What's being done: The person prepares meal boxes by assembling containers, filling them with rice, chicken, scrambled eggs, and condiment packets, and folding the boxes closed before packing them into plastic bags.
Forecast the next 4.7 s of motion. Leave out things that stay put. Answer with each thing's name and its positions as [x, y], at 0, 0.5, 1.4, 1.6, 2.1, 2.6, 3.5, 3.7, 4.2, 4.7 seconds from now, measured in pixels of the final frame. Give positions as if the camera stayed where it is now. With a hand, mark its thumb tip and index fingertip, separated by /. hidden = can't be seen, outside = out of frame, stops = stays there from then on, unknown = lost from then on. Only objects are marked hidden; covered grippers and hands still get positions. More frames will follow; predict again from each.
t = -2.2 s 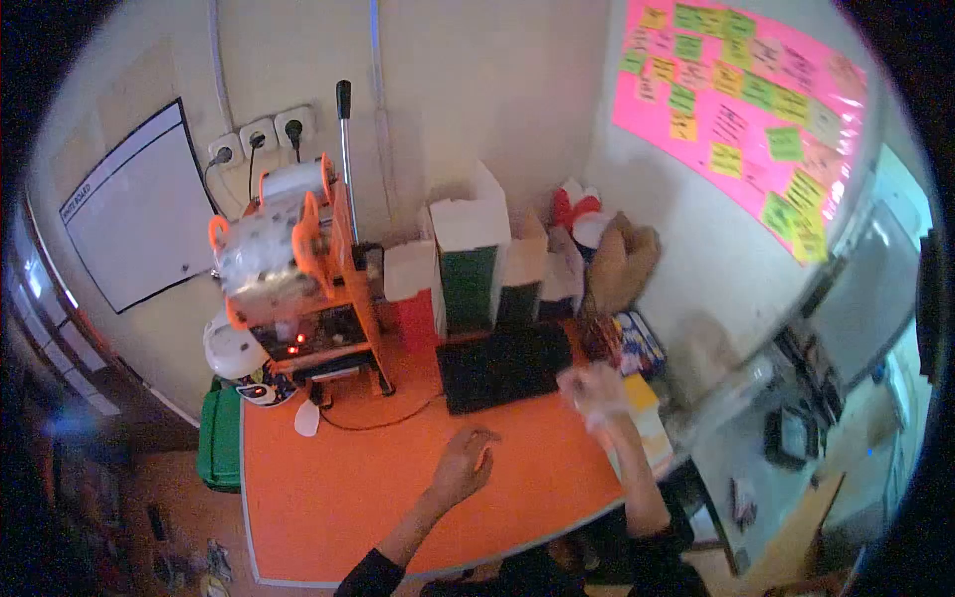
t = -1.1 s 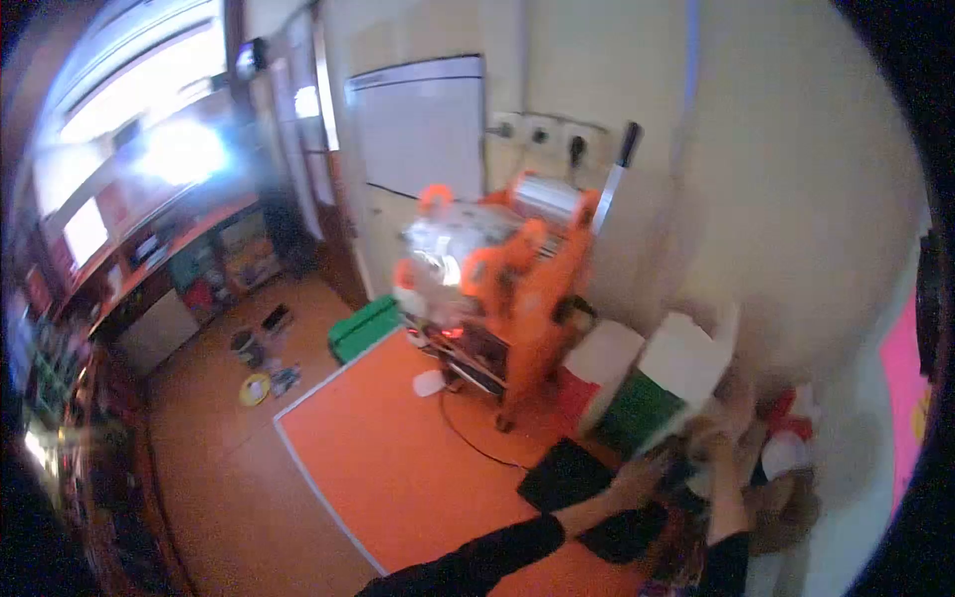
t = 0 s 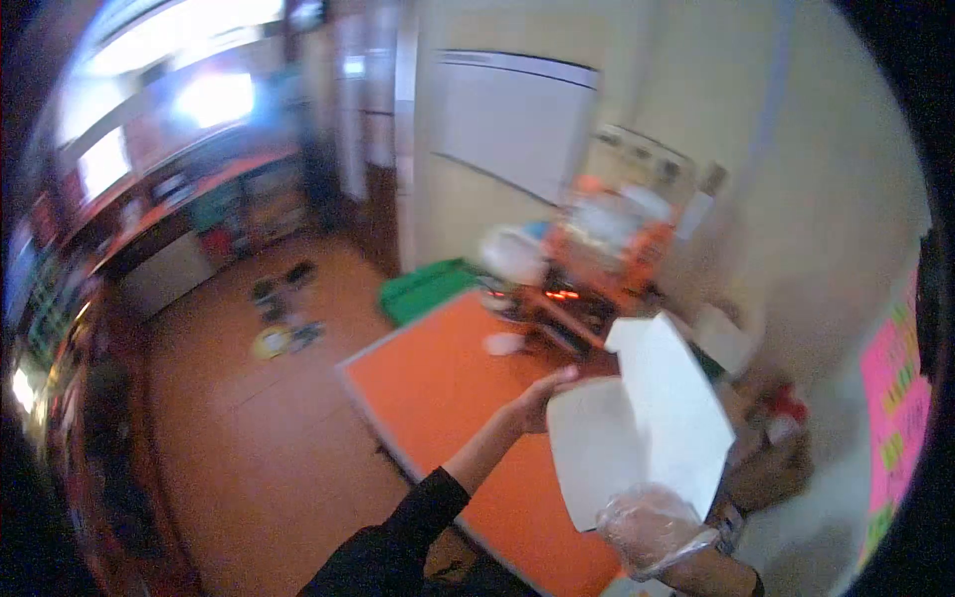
red and white paper meal box: [634, 433] [152, 506] hidden hidden hidden hidden [72, 391] [71, 367] [70, 385] [73, 382]
wrapped white rice ball: hidden hidden hidden hidden hidden hidden [74, 401] [75, 378] [75, 381] [79, 373]
left hand: [571, 366]/[608, 384] [142, 532]/[156, 519] unknown
right hand: [622, 551]/[613, 515] [175, 526]/[182, 516] unknown

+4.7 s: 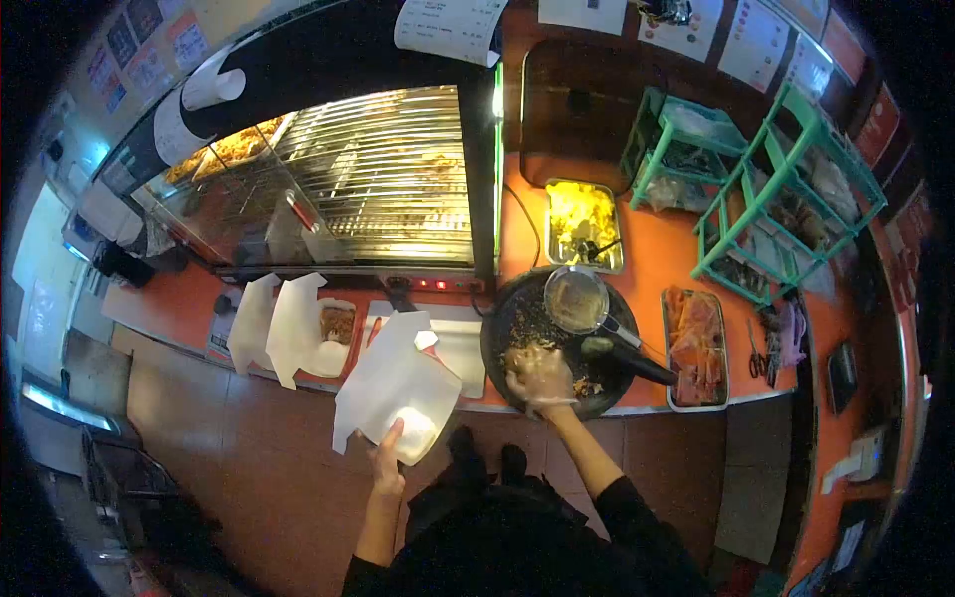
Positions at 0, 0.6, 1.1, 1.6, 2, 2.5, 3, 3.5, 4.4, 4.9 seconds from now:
red and white paper meal box: [400, 396] [461, 361] [458, 359] [462, 361] [462, 364] [459, 363] [442, 363] [375, 347] [364, 348] [364, 348]
wrapped white rice ball: [412, 431] hidden hidden [454, 385] [455, 387] [451, 387] [410, 376] [375, 366] stops
black serving spoon: [600, 249] [600, 249] [600, 249] [600, 249] [600, 249] [600, 249] [600, 249] [600, 249] [585, 253] [591, 227]
left hand: [401, 424]/[384, 415] [448, 378]/[413, 368] [455, 374]/[422, 362] [447, 374]/[421, 360] [448, 383]/[422, 366] [444, 380]/[417, 364] [439, 377]/[410, 364] [367, 363]/[344, 370] [364, 403]/[349, 417] [415, 378]/[398, 375]
right hand: [513, 378]/[518, 355] [544, 318]/[544, 304] [489, 359]/[490, 347] [564, 384]/[565, 366] [544, 386]/[548, 371] [544, 400]/[537, 384] [464, 342]/[456, 328] [476, 325]/[482, 324] [596, 249]/[600, 247] [594, 235]/[596, 210]

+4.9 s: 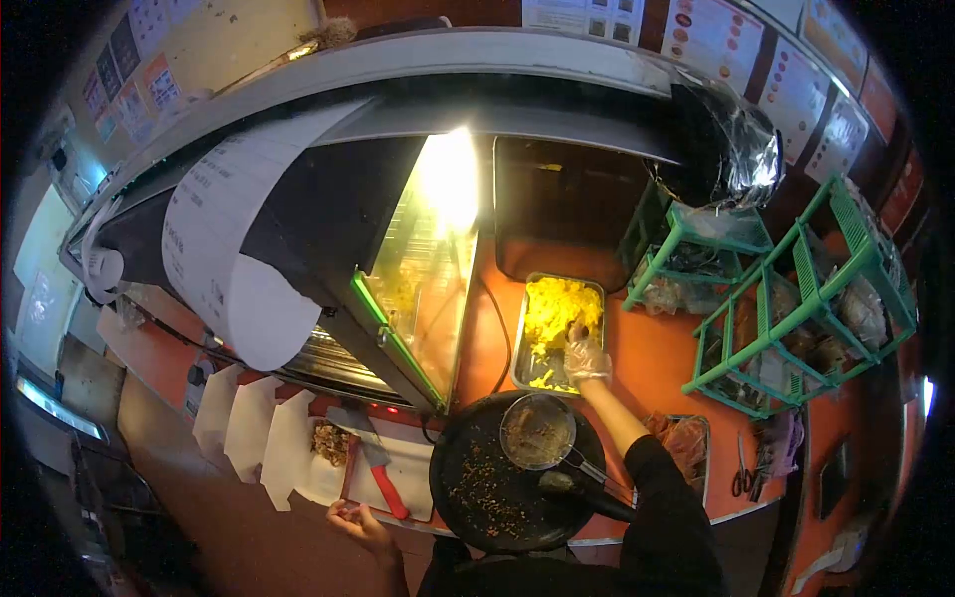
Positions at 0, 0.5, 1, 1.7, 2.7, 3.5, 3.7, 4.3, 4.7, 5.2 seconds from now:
red and white paper meal box: [254, 430] [254, 430] [254, 430] [254, 430] [254, 430] [254, 430] [254, 430] [254, 430] [254, 430] [272, 440]
black serving spoon: [575, 331] [565, 359] [507, 387] [315, 470] [517, 407] [585, 373] [579, 383] [574, 378] [360, 436] [292, 436]
left hand: [356, 508]/[340, 503] [351, 522]/[337, 517] [337, 511]/[326, 511] [332, 499]/[319, 492] [325, 505]/[320, 498] [355, 529]/[349, 522] [359, 522]/[355, 516] [268, 513]/[263, 505] [316, 505]/[312, 487] [291, 480]/[291, 475]
right hand: [574, 348]/[579, 319] [578, 369]/[575, 349] [498, 392]/[499, 405] [305, 490]/[293, 467] [505, 425]/[511, 409] [595, 395]/[597, 386] [579, 400]/[588, 378] [575, 372]/[574, 384] [333, 449]/[348, 439] [269, 427]/[282, 434]

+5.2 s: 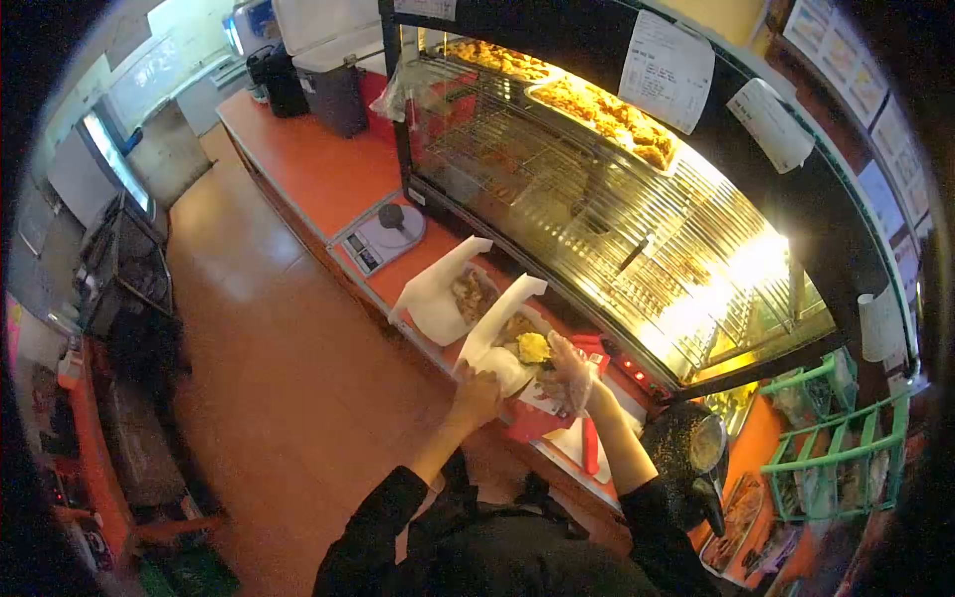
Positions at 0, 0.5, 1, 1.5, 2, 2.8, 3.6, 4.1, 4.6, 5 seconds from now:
black serving spoon: [537, 352] [510, 353] [495, 365] [503, 369] [546, 369] [731, 389] [732, 416] [727, 416] [747, 401] [746, 418]
left hand: [498, 394]/[493, 387] [502, 397]/[498, 376] [487, 412]/[489, 392] [489, 415]/[487, 393] [491, 418]/[483, 405] [511, 381]/[493, 359] [497, 423]/[483, 405] [492, 438]/[476, 423] [463, 430]/[452, 415] [463, 353]/[441, 327]
right hand: [561, 337]/[548, 348] [524, 342]/[516, 350] [502, 387]/[500, 377] [511, 386]/[515, 378] [565, 386]/[562, 378] [732, 394]/[736, 376] [738, 436]/[736, 432] [730, 424]/[730, 419] [750, 405]/[741, 407] [752, 417]/[742, 420]

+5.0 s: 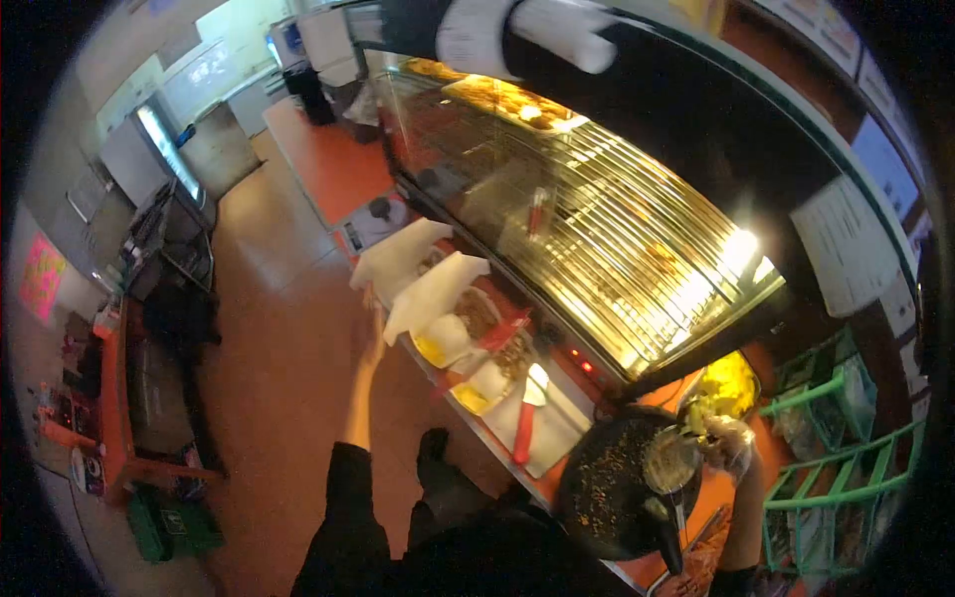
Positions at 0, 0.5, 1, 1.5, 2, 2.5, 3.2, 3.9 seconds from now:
red and white paper meal box: [400, 261] [406, 273] [421, 282] [420, 273] [417, 274] stops
black serving spoon: [698, 424] [397, 270] [399, 271] [384, 280] [395, 298] [382, 276] [524, 346] [594, 408]
left hand: [380, 305]/[376, 287] [403, 323]/[397, 311] [392, 332]/[401, 304] [385, 336]/[381, 304] [372, 331]/[375, 299] [367, 315]/[368, 295] [395, 232]/[394, 227] [390, 224]/[384, 226]
right hand: [705, 424]/[695, 427] [405, 272]/[405, 288] [399, 282]/[403, 285] [380, 290]/[393, 279] [402, 317]/[407, 319] [374, 289]/[387, 293] [524, 364]/[540, 357] [599, 425]/[607, 422]

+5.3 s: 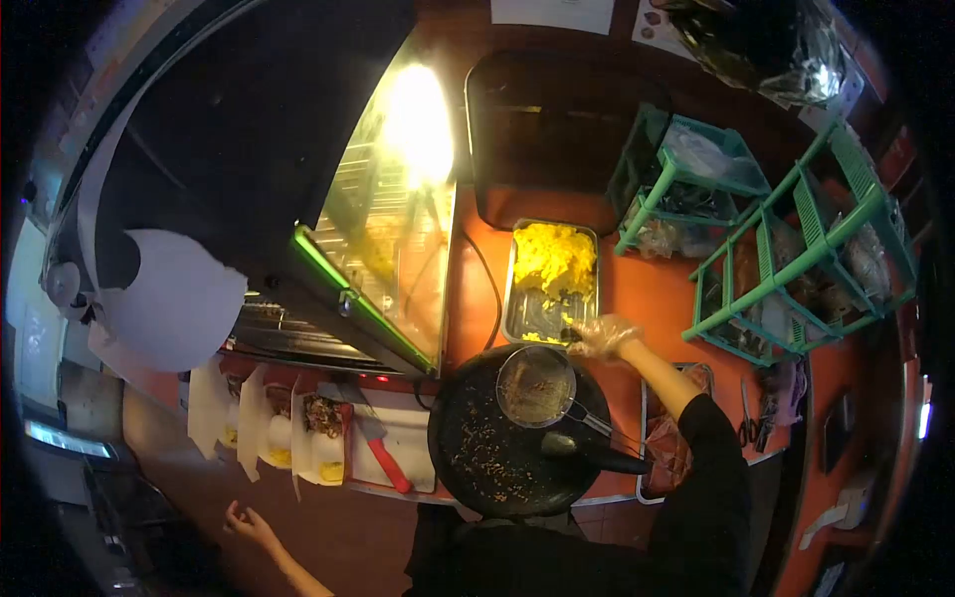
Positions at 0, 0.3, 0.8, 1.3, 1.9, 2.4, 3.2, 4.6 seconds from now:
black serving spoon: [571, 331] [565, 306] [360, 445] [302, 468] [441, 377] [556, 295] [576, 337] [273, 440]
left hand: [244, 512]/[232, 505] [252, 523]/[245, 515] [326, 504]/[320, 489] [317, 508]/[314, 493] [322, 511]/[311, 491] [342, 519]/[327, 498] [354, 519]/[342, 499] [270, 488]/[264, 474]
right hand: [573, 349]/[572, 318] [568, 299]/[576, 304] [368, 455]/[365, 428] [324, 478]/[301, 458] [449, 417]/[451, 412] [563, 304]/[564, 285] [591, 353]/[589, 335] [271, 427]/[282, 440]

